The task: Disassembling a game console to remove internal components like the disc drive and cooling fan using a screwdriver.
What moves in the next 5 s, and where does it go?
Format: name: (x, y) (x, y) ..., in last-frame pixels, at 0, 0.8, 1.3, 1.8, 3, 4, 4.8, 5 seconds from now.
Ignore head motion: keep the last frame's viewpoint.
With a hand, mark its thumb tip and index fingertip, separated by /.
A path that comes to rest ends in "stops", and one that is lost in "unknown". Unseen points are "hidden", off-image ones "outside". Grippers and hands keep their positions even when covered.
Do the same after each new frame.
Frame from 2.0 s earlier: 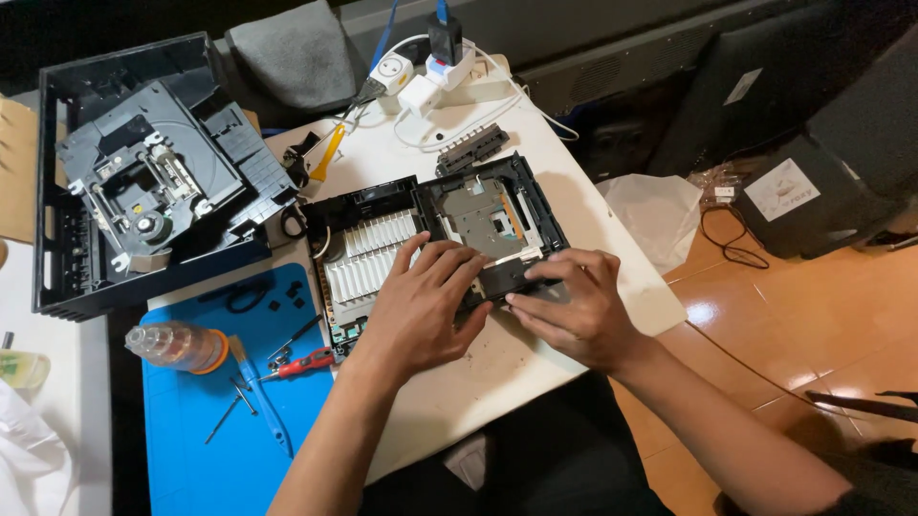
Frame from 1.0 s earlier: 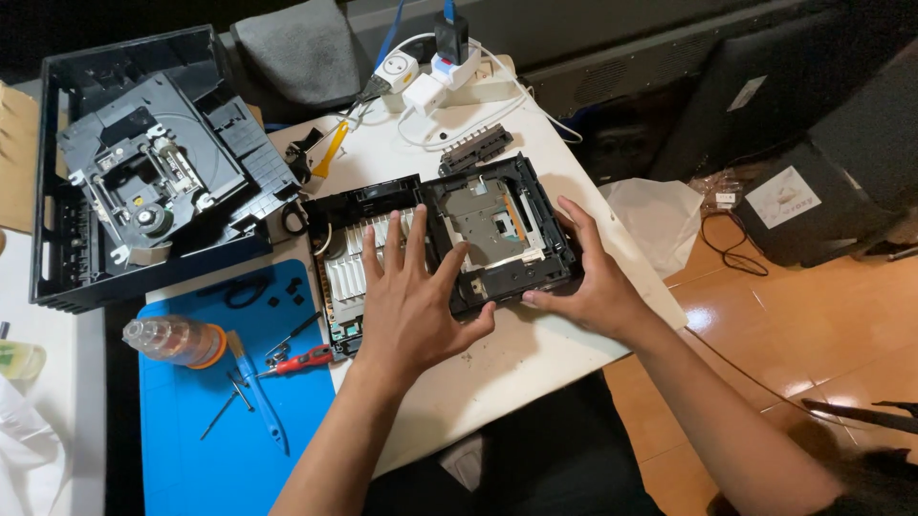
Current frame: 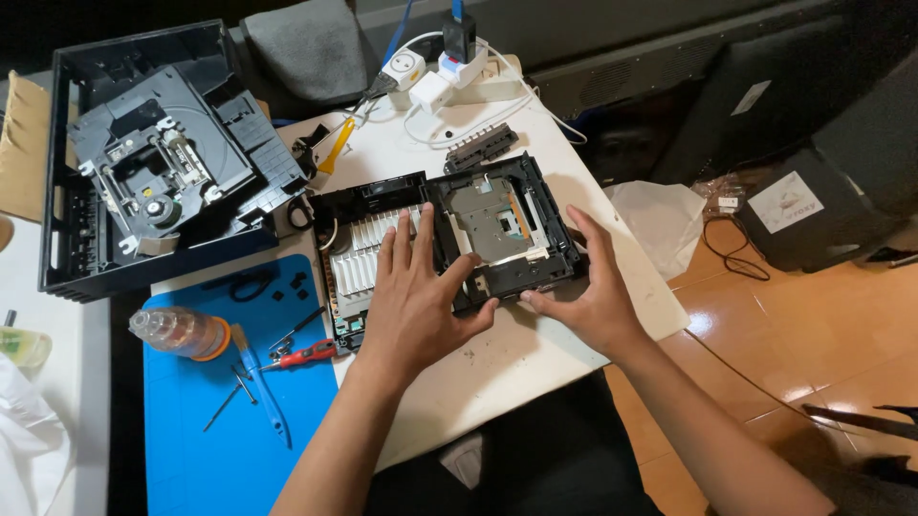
open game console chassis with heatsink: (442, 247) (443, 251) (444, 253) (454, 255) (445, 318) (451, 271) (445, 264) (449, 256)
left hand: (493, 302)/(476, 259) (500, 301)/(466, 248) (516, 349)/(524, 341) (441, 343)/(419, 339) (441, 257)/(401, 231) (324, 258)/(332, 246) (297, 268)/(303, 244) (320, 260)/(313, 239)
right hand: (521, 300)/(570, 204) (556, 218)/(553, 193) (453, 209)/(453, 171) (452, 201)/(458, 186) (504, 418)/(493, 395) (424, 356)/(424, 330) (413, 346)/(429, 337) (411, 337)/(420, 325)

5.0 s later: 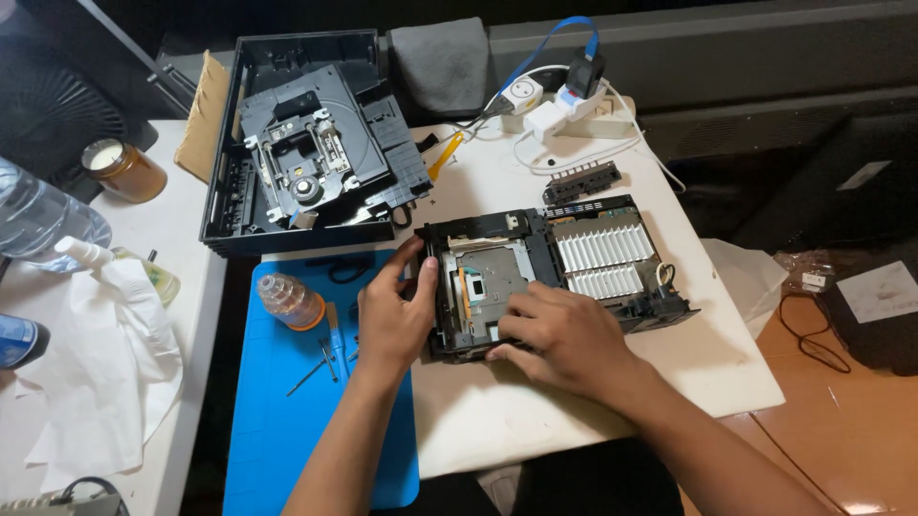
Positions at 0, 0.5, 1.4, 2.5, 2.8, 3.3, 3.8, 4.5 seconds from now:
black plastic vent grille: (650, 311) (650, 311) (650, 311) (632, 319) (646, 290) (705, 244) (681, 258) (617, 272)
left hand: (427, 259)/(421, 238) (427, 260)/(424, 237) (413, 256)/(416, 230) (418, 256)/(423, 233) (419, 257)/(424, 233) (418, 257)/(424, 230) (417, 258)/(421, 231) (541, 290)/(539, 251)
right hand: (497, 350)/(508, 340) (494, 287)/(495, 275) (464, 249)/(470, 219) (624, 322)/(616, 309) (643, 296)/(646, 253) (719, 239)/(716, 207) (683, 255)/(698, 221) (632, 241)/(611, 242)

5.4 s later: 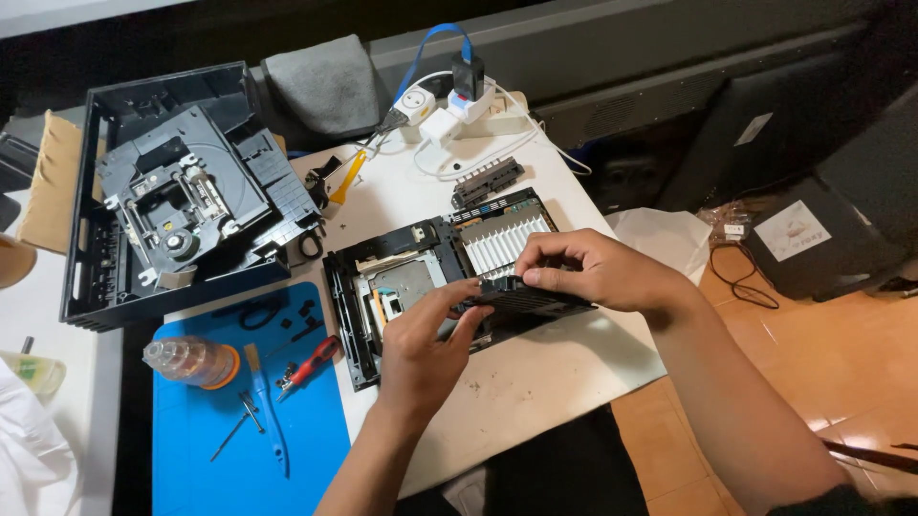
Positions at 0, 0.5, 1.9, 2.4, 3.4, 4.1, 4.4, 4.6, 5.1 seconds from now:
black plastic vent grille: (531, 297) (531, 292) (535, 307) (533, 300) (529, 300) (524, 303) (497, 277) (469, 262) (488, 274)
small black cooling fan: (509, 284) (517, 269) (563, 196) (578, 205) (569, 211) stops
black power socket module with wires: hidden hidden (568, 283) (568, 283) hidden (602, 207) (584, 218) (548, 215) (537, 235)
left hand: (485, 306)/(480, 287) (486, 308)/(471, 279) (503, 332)/(489, 319) (483, 318)/(476, 299) (496, 313)/(476, 299) (489, 315)/(474, 321) (459, 293)/(454, 303) (442, 278)/(441, 288) (459, 294)/(458, 296)
right hand: (525, 274)/(524, 285) (533, 251)/(538, 269) (570, 178)/(594, 190) (589, 190)/(600, 196) (556, 313)/(548, 279) (608, 190)/(595, 189) (593, 194)/(583, 193) (567, 207)/(568, 210) (545, 259)/(544, 220)

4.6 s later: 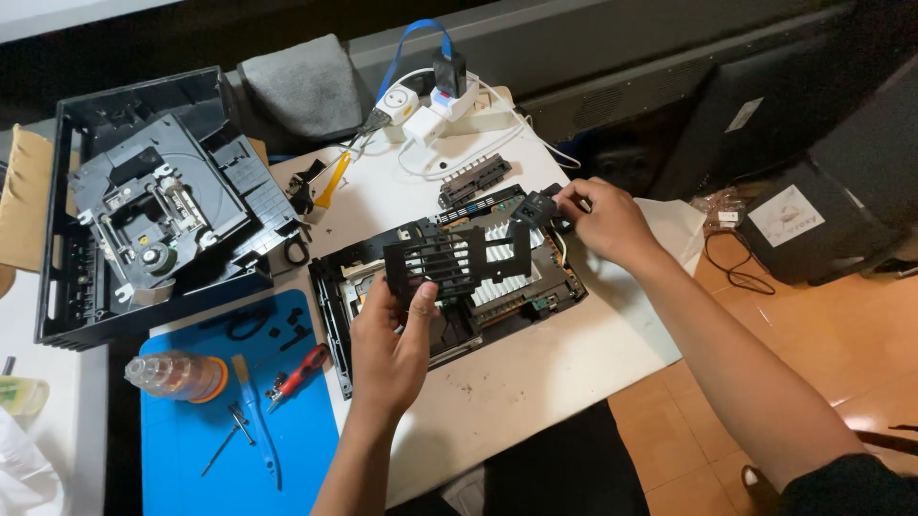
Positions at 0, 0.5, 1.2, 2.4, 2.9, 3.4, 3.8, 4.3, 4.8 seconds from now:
black plastic vent grille: (456, 262) (476, 273) (436, 167) (434, 205) stops
black power socket module with wires: (538, 211) (524, 233) (532, 254) (607, 265) (598, 273) (585, 285) (568, 300) stops
left hand: (428, 281)/(428, 290) (447, 296)/(446, 297) (487, 336)/(489, 301) (482, 319)/(489, 301) (484, 318)/(479, 294) (353, 301)/(344, 279) (344, 302)/(324, 266) (337, 307)/(315, 262) (339, 302)/(308, 257)
right hand: (557, 202)/(558, 204) (534, 257)/(532, 216) (475, 159)/(473, 141) (607, 276)/(600, 280) (561, 301)/(560, 253) (565, 303)/(560, 269) (515, 316)/(515, 279) (462, 353)/(440, 241) (462, 357)/(436, 266)

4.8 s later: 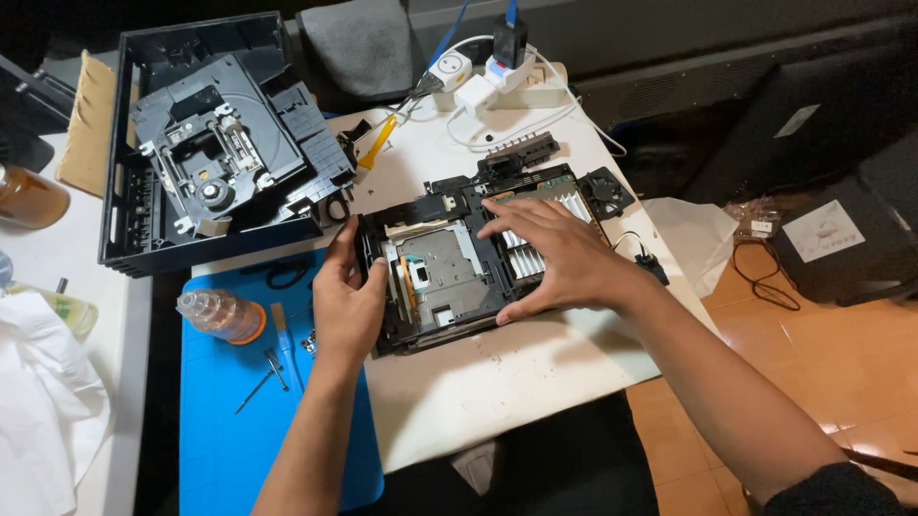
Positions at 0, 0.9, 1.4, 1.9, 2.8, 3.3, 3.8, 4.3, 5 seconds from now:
left hand: (380, 262)/(353, 214) (380, 284)/(398, 230) (392, 274)/(356, 212) (386, 261)/(351, 214) (375, 250)/(352, 208) (373, 246)/(354, 211) (374, 252)/(353, 215) (461, 341)/(447, 314) (464, 320)/(442, 326)
right hand: (500, 328)/(482, 236) (473, 317)/(474, 315) (472, 326)/(469, 312) (487, 251)/(494, 209) (488, 249)/(482, 206) (504, 323)/(486, 226) (501, 330)/(491, 223) (483, 342)/(475, 322) (505, 330)/(488, 229)

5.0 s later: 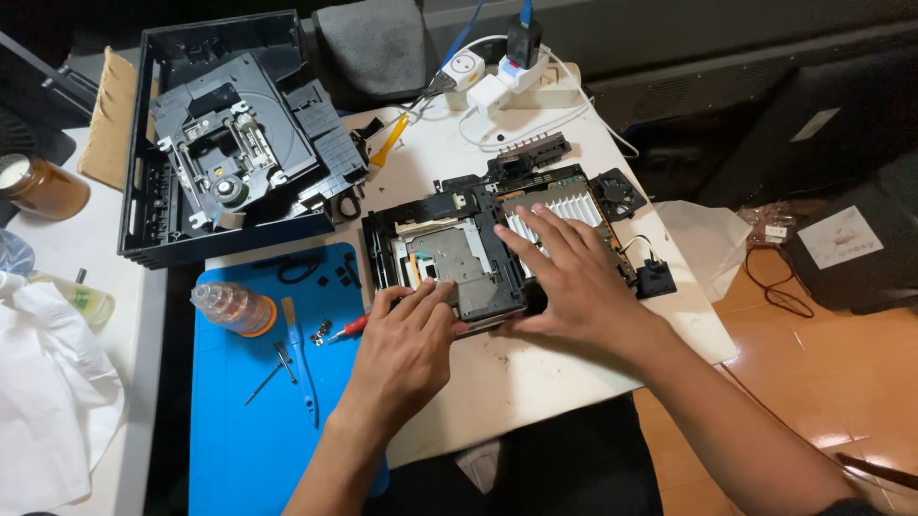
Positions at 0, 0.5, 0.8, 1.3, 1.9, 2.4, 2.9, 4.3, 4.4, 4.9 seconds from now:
left hand: (471, 322)/(449, 327) (469, 324)/(451, 331) (496, 282)/(472, 268) (514, 251)/(479, 220) (393, 235)/(385, 214) (390, 264)/(364, 217) (385, 259)/(362, 205) (389, 247)/(363, 210) (398, 253)/(361, 209) (388, 250)/(366, 211)
right hand: (512, 332)/(497, 232) (540, 308)/(515, 233) (534, 296)/(517, 208) (552, 284)/(520, 208) (520, 237)/(520, 212) (485, 227)/(497, 207) (486, 224)/(500, 203) (490, 221)/(504, 211) (489, 220)/(504, 215) (488, 221)/(502, 220)

